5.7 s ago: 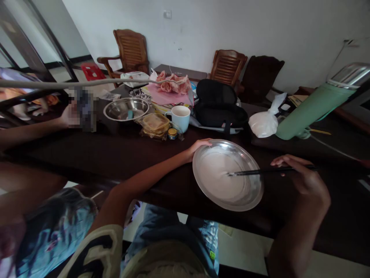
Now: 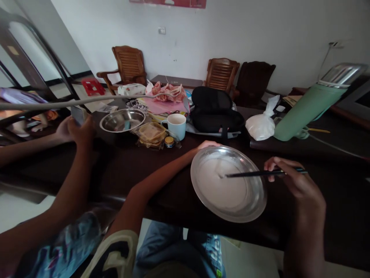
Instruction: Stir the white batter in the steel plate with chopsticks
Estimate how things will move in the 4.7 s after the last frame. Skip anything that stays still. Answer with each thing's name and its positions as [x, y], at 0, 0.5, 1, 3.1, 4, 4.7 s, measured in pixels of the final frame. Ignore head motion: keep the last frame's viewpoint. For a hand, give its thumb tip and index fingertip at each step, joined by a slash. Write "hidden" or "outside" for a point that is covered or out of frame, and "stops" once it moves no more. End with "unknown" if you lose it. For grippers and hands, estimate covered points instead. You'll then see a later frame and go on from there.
pair of black chopsticks: [264, 173] [268, 174] [266, 177] [273, 168] [272, 175] [274, 172]

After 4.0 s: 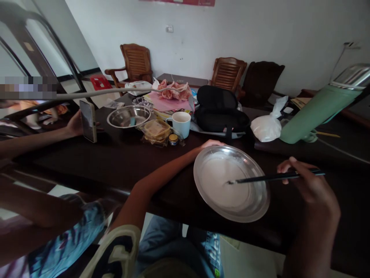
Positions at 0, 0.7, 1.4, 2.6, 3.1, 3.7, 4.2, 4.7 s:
pair of black chopsticks: [275, 177] [277, 174] [272, 170] [272, 171] [268, 179] [269, 182] [278, 174] [268, 181]
right hand: [284, 159]/[282, 174] [284, 160]/[282, 172] [284, 159]/[282, 171] [282, 161]/[280, 172] [278, 161]/[275, 173] [279, 163]/[278, 176] [284, 162]/[280, 172] [276, 167]/[274, 175]

